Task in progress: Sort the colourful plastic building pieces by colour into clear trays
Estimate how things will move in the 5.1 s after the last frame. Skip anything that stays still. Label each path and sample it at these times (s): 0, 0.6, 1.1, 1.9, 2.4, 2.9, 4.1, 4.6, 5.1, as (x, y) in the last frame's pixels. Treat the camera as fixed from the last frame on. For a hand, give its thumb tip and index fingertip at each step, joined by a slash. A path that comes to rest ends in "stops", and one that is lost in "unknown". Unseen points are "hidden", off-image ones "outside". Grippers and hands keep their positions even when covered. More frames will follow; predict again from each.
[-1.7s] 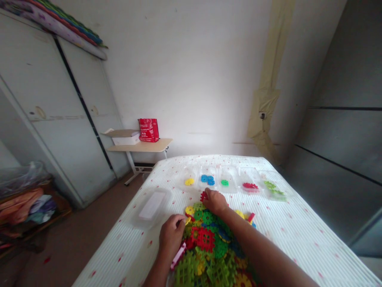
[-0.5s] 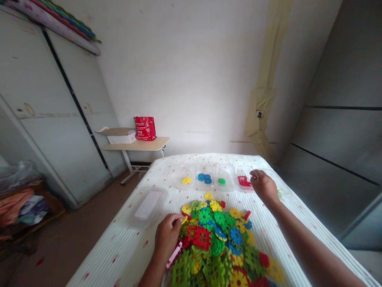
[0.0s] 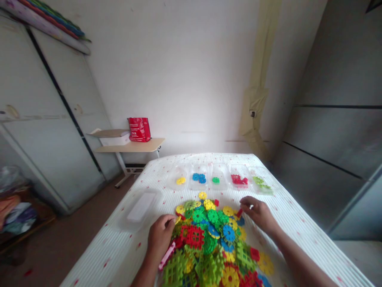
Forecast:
yellow plastic gear disc: (180, 210) (180, 210) (180, 210) (186, 210) (180, 179) (178, 183) stops
pile of colourful plastic building pieces: (210, 246) (210, 246) (210, 246) (210, 246) (210, 246) (210, 246) (207, 247) (207, 237) (204, 227)
left hand: (174, 219)/(177, 220) (174, 219)/(177, 220) (174, 219)/(177, 217) (180, 213)/(181, 216) (177, 181)/(179, 180) (170, 223)/(173, 224) (177, 267)/(177, 233) outside/(209, 261) (215, 253)/(216, 225)
right hand: (242, 205)/(240, 206) (229, 213)/(230, 209) (225, 211)/(228, 214) (227, 213)/(224, 212) (247, 211)/(238, 207) (238, 207)/(232, 205) (241, 222)/(235, 203) outside/(232, 249) (228, 234)/(224, 210)

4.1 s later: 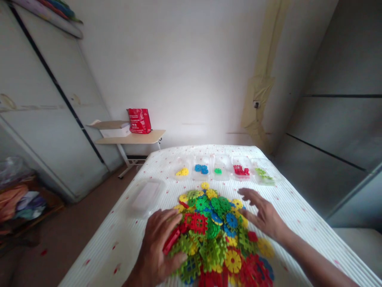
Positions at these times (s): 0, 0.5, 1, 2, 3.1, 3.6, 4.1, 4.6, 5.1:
pile of colourful plastic building pieces: (213, 233) (211, 223) (208, 215) (210, 215) (210, 218) stops
left hand: (183, 250)/(182, 220) (212, 284)/(213, 245) (219, 238)/(219, 213) (237, 267)/(240, 237) (175, 211)/(176, 203) (178, 210)/(179, 205) stops
right hand: (245, 210)/(239, 193) (244, 283)/(235, 235) (231, 221)/(228, 199) (239, 198)/(234, 194) (241, 194)/(238, 188) (237, 197)/(234, 192) (239, 195)/(235, 194) (239, 194)/(235, 193) (268, 219)/(266, 220)

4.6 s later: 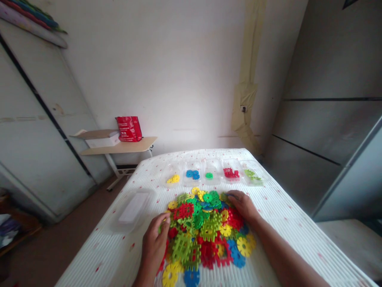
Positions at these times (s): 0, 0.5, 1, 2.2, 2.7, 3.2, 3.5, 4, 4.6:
blue plastic gear disc: hidden (255, 218) (244, 225) (209, 185) (191, 174) stops
left hand: (169, 219)/(170, 215) (169, 219)/(170, 215) (169, 219)/(169, 216) (169, 220)/(170, 216) (164, 220)/(167, 216) (158, 220)/(161, 216) (159, 221)/(162, 217) stops
right hand: (229, 197)/(225, 196) (256, 219)/(255, 221) (248, 230)/(241, 225) (211, 180)/(209, 179) (212, 177)/(211, 175) (225, 211)/(221, 209) (217, 236)/(204, 233) (223, 213)/(216, 209) (218, 229)/(208, 221)

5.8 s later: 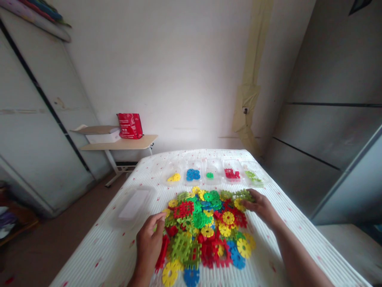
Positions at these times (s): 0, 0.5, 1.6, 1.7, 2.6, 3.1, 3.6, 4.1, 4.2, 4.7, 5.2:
lime green plastic lattice piece: (244, 195) (237, 200) (253, 205) (256, 204) (252, 204) (262, 200) (260, 203) (262, 199) (266, 190) (254, 173) (254, 177)
right hand: (242, 202)/(243, 199) (237, 202)/(235, 202) (259, 201)/(261, 196) (256, 205)/(258, 197) (250, 209)/(252, 203) (264, 205)/(262, 196) (259, 208)/(259, 197) (263, 204)/(262, 194) (265, 195)/(267, 186) (253, 175)/(258, 172) (257, 167)/(261, 166)

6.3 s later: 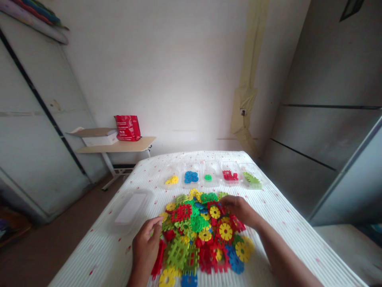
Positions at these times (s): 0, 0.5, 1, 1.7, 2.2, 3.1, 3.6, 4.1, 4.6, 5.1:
red plastic lattice piece: (238, 225) (238, 225) (238, 225) (238, 225) (238, 225) (239, 222) (248, 217) (249, 217) (246, 216) (256, 213)
right hand: (231, 208)/(221, 208) (226, 208)/(220, 204) (217, 219)/(212, 203) (226, 202)/(225, 195) (233, 200)/(234, 190) (236, 226)/(238, 215) (248, 220)/(246, 211) (248, 220)/(247, 211) (245, 219)/(246, 211) (251, 216)/(254, 208)

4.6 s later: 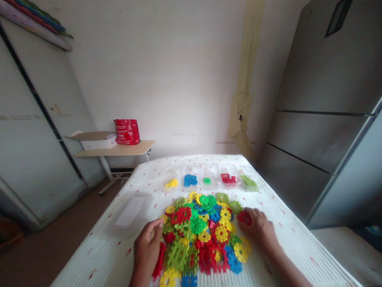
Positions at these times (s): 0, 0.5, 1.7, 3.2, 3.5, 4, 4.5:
red plastic lattice piece: (244, 218) (253, 214) (260, 219) stops
right hand: (243, 221)/(244, 213) (249, 217)/(251, 210) (230, 219)/(225, 216) (231, 218)/(231, 221) (233, 218)/(232, 219) (233, 219)/(233, 222) (234, 213)/(234, 211)

